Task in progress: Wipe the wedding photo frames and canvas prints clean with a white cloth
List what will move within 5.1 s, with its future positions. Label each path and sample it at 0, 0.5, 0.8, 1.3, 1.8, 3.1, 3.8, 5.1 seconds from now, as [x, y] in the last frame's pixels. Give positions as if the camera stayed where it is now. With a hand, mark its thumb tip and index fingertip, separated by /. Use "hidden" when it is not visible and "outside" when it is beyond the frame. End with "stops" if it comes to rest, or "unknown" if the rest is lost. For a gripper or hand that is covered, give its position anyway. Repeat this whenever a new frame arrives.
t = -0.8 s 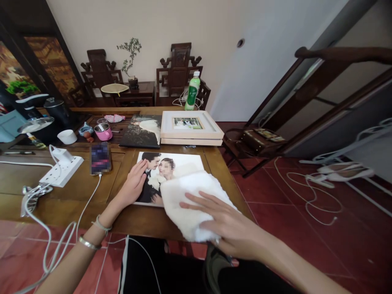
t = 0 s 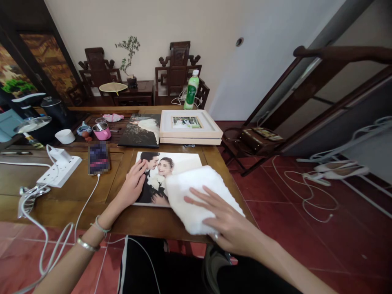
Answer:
white fluffy cloth: [202, 199] [197, 155] [200, 165] [196, 183] [195, 181] [177, 190] [171, 169] [184, 204]
right hand: [218, 228]/[203, 230] [204, 172]/[185, 169] [211, 183]/[188, 181] [207, 206]/[179, 201] [197, 205]/[175, 199] [184, 212]/[161, 211] [172, 190]/[156, 185] [188, 238]/[165, 229]

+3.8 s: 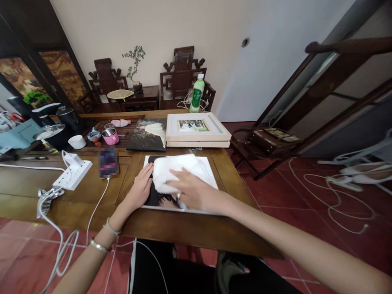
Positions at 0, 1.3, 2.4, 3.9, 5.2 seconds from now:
white fluffy cloth: [178, 172] [193, 208] [205, 160] [225, 220] [206, 184]
right hand: [180, 194]/[164, 188] [198, 243]/[174, 233] [199, 164]/[191, 156] [247, 247]/[223, 250] [219, 208]/[198, 206]

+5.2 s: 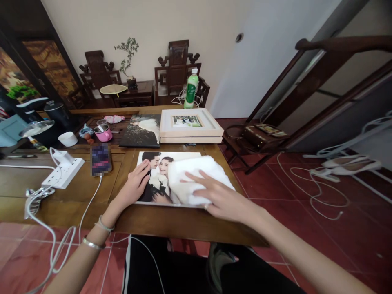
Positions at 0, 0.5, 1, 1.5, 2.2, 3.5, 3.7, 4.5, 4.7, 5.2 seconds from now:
white fluffy cloth: [198, 179] [199, 171] [195, 180] [193, 171] [183, 159] [174, 163] [181, 197] [171, 158] [168, 185] [178, 159]
left hand: [149, 176]/[154, 165] [148, 174]/[153, 164] [148, 176]/[154, 166] [147, 175]/[153, 165] [147, 176]/[153, 165] [147, 176]/[153, 165] [146, 175]/[153, 164] [146, 172]/[149, 159] [143, 171]/[146, 157] [150, 175]/[154, 165]
right hand: [211, 202]/[191, 201] [203, 196]/[185, 192] [206, 204]/[185, 203] [198, 195]/[177, 191] [182, 174]/[167, 169] [178, 182]/[158, 179] [184, 226]/[159, 222] [168, 178]/[155, 172] [172, 210]/[154, 210] [179, 172]/[166, 173]

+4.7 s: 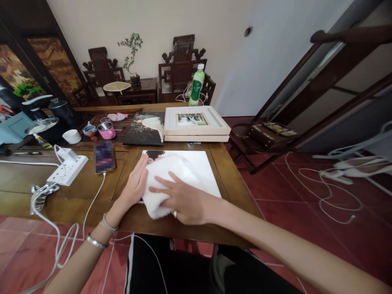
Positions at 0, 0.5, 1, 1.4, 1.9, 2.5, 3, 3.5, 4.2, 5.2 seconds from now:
white fluffy cloth: [172, 185] [182, 157] [175, 149] [206, 157] [219, 208] [203, 153] [222, 218] [203, 152] [202, 192] [193, 202]
left hand: [146, 170]/[149, 156] [153, 174]/[158, 164] [153, 174]/[158, 165] [153, 174]/[158, 165] [153, 175]/[158, 167] [153, 174]/[158, 166] [153, 174]/[158, 166] [153, 175]/[158, 166] [152, 174]/[157, 163] [151, 175]/[156, 162]
right hand: [176, 210]/[157, 210] [183, 171]/[170, 172] [170, 158]/[162, 159] [206, 167]/[193, 161] [246, 244]/[218, 241] [202, 158]/[190, 152] [251, 257]/[218, 255] [201, 164]/[187, 161] [218, 216]/[191, 216] [209, 234]/[184, 230]

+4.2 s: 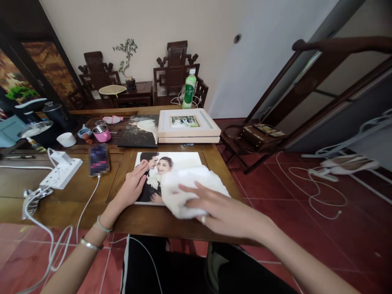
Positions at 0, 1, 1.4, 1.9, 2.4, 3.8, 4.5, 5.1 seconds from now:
white fluffy cloth: [193, 191] [184, 201] [176, 152] [179, 191] [173, 159] [171, 158] [185, 197] [152, 152]
right hand: [207, 214]/[183, 215] [199, 231]/[175, 228] [174, 165]/[161, 160] [184, 216]/[162, 217] [172, 174]/[158, 172] [161, 174]/[153, 166] [189, 224]/[171, 221] [144, 161]/[138, 165]

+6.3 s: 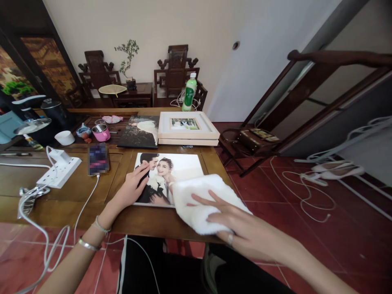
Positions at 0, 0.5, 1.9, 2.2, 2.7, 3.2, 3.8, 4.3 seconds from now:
white fluffy cloth: [208, 203] [194, 156] [200, 196] [198, 198] [186, 159] [188, 199] [180, 157] [181, 200]
right hand: [220, 230]/[204, 232] [190, 161]/[182, 157] [202, 223]/[193, 227] [201, 225]/[191, 227] [183, 175]/[169, 170] [199, 227]/[172, 226] [178, 168]/[164, 167] [192, 226]/[166, 225]

